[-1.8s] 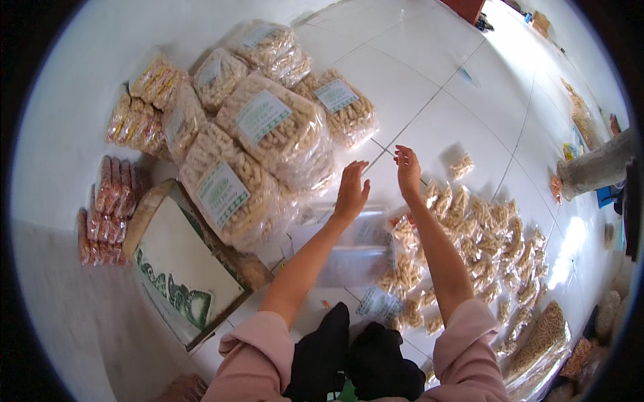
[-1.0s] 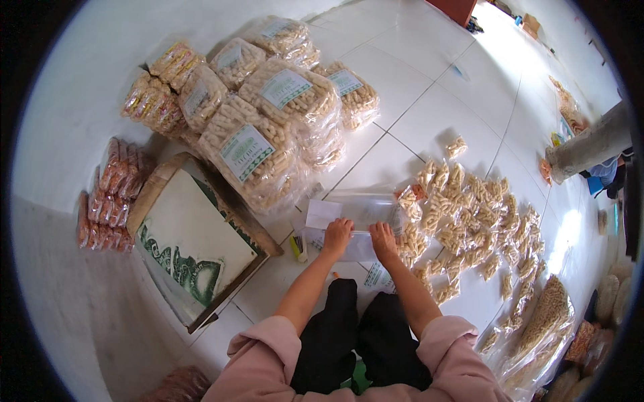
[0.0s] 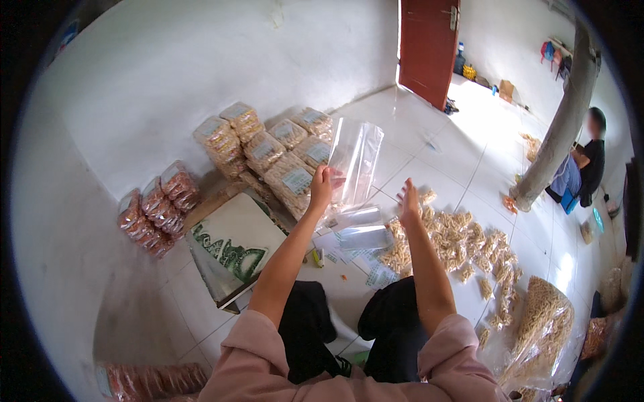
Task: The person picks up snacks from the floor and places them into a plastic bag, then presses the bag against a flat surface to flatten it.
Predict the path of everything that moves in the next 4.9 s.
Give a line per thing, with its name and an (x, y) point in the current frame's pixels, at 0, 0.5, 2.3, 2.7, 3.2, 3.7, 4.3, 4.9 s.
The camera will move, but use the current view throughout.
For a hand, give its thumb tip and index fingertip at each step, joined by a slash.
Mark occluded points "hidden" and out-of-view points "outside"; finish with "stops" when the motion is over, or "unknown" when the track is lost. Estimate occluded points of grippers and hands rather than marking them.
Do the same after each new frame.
large clear plastic bag: (354, 161) (272, 193) (232, 256) (224, 237) (225, 225) (238, 241) stops
left hand: (327, 166)/(333, 169) (232, 210)/(228, 207) (200, 245)/(191, 244) (188, 232)/(187, 229) (221, 258)/(224, 245) (246, 272)/(236, 268) (375, 224)/(376, 215) (405, 296)/(410, 268)
right hand: (408, 176)/(406, 181) (278, 196)/(287, 197) (240, 223)/(238, 222) (234, 196)/(228, 196) (259, 224)/(254, 221) (271, 267)/(263, 250) (419, 238)/(419, 234) (421, 290)/(436, 283)

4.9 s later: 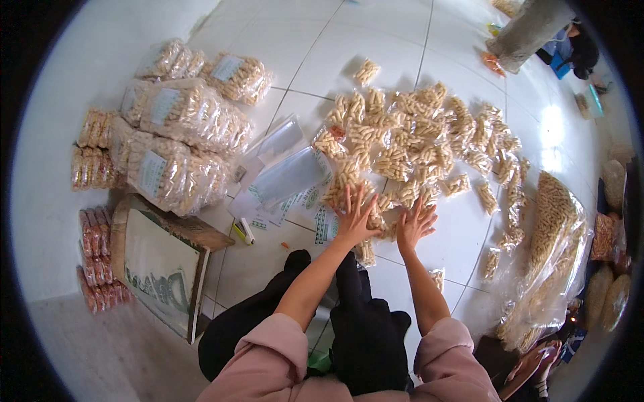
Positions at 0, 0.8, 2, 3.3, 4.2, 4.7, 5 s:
bunch of small pale snack packets: hidden (372, 162) (349, 126) (135, 320) (192, 245) (186, 262) (184, 254)
left hand: (380, 235)/(377, 194) (356, 161)/(357, 161) (340, 132)/(333, 110) (114, 314)/(118, 303) (179, 267)/(178, 267) (168, 261)/(168, 259) (167, 263)/(166, 261)
right hand: (402, 211)/(421, 198) (390, 170)/(389, 152) (362, 134)/(367, 109) (147, 339)/(116, 331) (199, 256)/(190, 233) (198, 268)/(181, 251) (189, 264)/(176, 245)

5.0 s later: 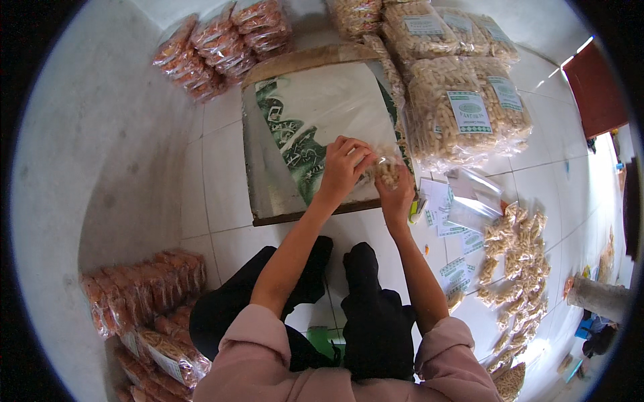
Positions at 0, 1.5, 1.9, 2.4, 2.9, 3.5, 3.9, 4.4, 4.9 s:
bunch of small pale snack packets: (387, 171) (357, 110) (353, 105) (357, 110) (361, 106) (364, 113) stops
bunch of small pale snack packets: (463, 306) (463, 306) (463, 306) (463, 306) (463, 306) (463, 306) (463, 306) (463, 306) (469, 282)
left hand: (372, 157)/(372, 153) (386, 223)/(340, 177) (351, 133)/(345, 117) (347, 136)/(342, 120) (354, 135)/(347, 117) (353, 133)/(350, 116) (339, 122)/(335, 111) (484, 258)/(489, 254) (461, 278)/(465, 271)
right hand: (377, 180)/(394, 157) (350, 119)/(368, 103) (347, 120)/(364, 104) (350, 126)/(368, 110) (360, 133)/(369, 110) (360, 156)/(367, 129) (416, 245)/(409, 229) (486, 297)/(493, 290) (448, 286)/(467, 283)

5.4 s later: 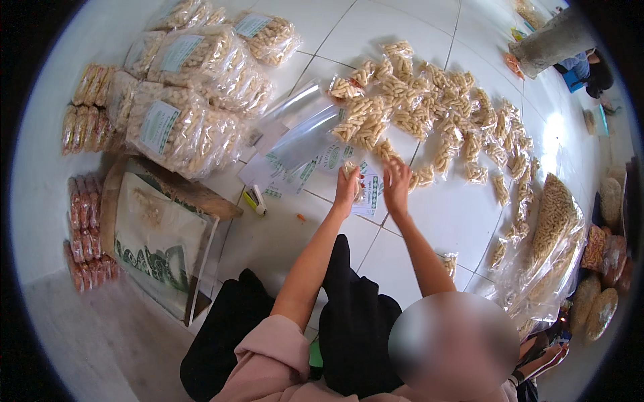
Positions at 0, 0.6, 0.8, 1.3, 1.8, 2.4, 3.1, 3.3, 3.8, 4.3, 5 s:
large clear plastic bag: (166, 226) (166, 226) (166, 226) (166, 226) (166, 226) (166, 226) (176, 217) (174, 219) (174, 221) (171, 229) (166, 241)
bunch of small pale snack packets: (352, 179) (347, 159) (271, 262) (112, 329) (122, 352) (122, 337) (243, 252) (233, 262) (227, 277) (206, 294) (191, 267)
left hand: (359, 167)/(356, 167) (324, 172)/(324, 133) (270, 202)/(274, 167) (103, 286)/(106, 245) (116, 310)/(97, 275) (109, 286)/(109, 259) (230, 254)/(213, 255) (218, 255)/(207, 255) (210, 253)/(205, 256) (203, 251)/(201, 254) (192, 268)/(187, 270)
right hand: (384, 173)/(386, 159) (389, 154)/(370, 137) (309, 188)/(287, 146) (140, 296)/(107, 251) (155, 309)/(112, 293) (152, 289)/(118, 266) (254, 244)/(273, 220) (251, 255)/(265, 229) (248, 264)/(254, 237) (229, 278)/(226, 250) (205, 242)/(212, 237)

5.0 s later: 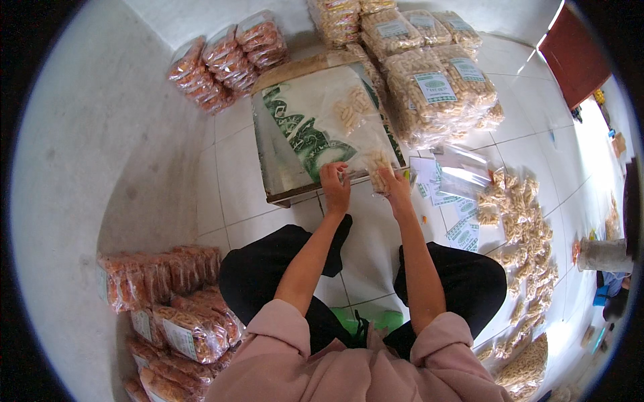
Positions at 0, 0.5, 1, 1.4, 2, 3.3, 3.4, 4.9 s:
large clear plastic bag: (356, 136) (354, 134) (354, 131) (356, 125) stops
bunch of small pale snack packets: (378, 170) (371, 164) (359, 148) (351, 119) (347, 109) (343, 101) stops
left hand: (349, 170)/(346, 167) (340, 165)/(331, 157) (343, 133)/(331, 130) (348, 132)/(334, 126) (349, 142)/(337, 125) (464, 173)/(469, 145) (471, 182)/(479, 156) (469, 201)/(467, 205)
right hand: (381, 168)/(378, 171) (367, 169)/(372, 168) (368, 149)/(361, 149) (354, 131)/(355, 128) (350, 126)/(362, 109) (496, 199)/(500, 188) (503, 202)/(506, 191) (481, 217)/(491, 217)

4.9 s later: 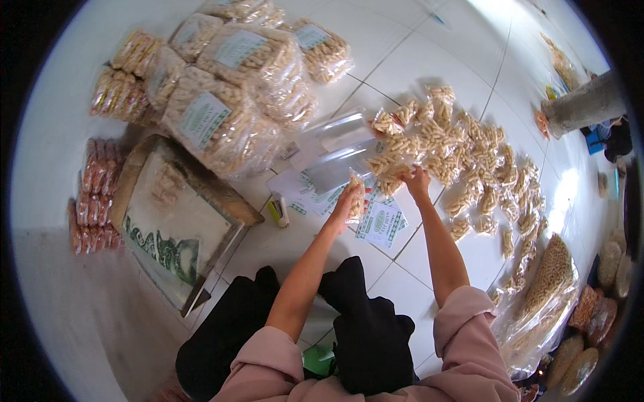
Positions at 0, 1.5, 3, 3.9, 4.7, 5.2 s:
large clear plastic bag: (183, 211) (183, 211) (188, 206) (206, 196) (211, 192) (212, 192)
bunch of small pale snack packets: (355, 198) (164, 283) (236, 251) (186, 213) stops
left hand: (362, 183)/(368, 183) (177, 300)/(148, 273) (214, 247)/(207, 249) (169, 214)/(170, 204) (170, 214)/(178, 217) (176, 211)/(175, 215)
right hand: (402, 174)/(415, 165) (180, 297)/(156, 258) (232, 260)/(246, 239) (185, 222)/(188, 201) (190, 219)/(187, 206) (192, 219)/(190, 214)

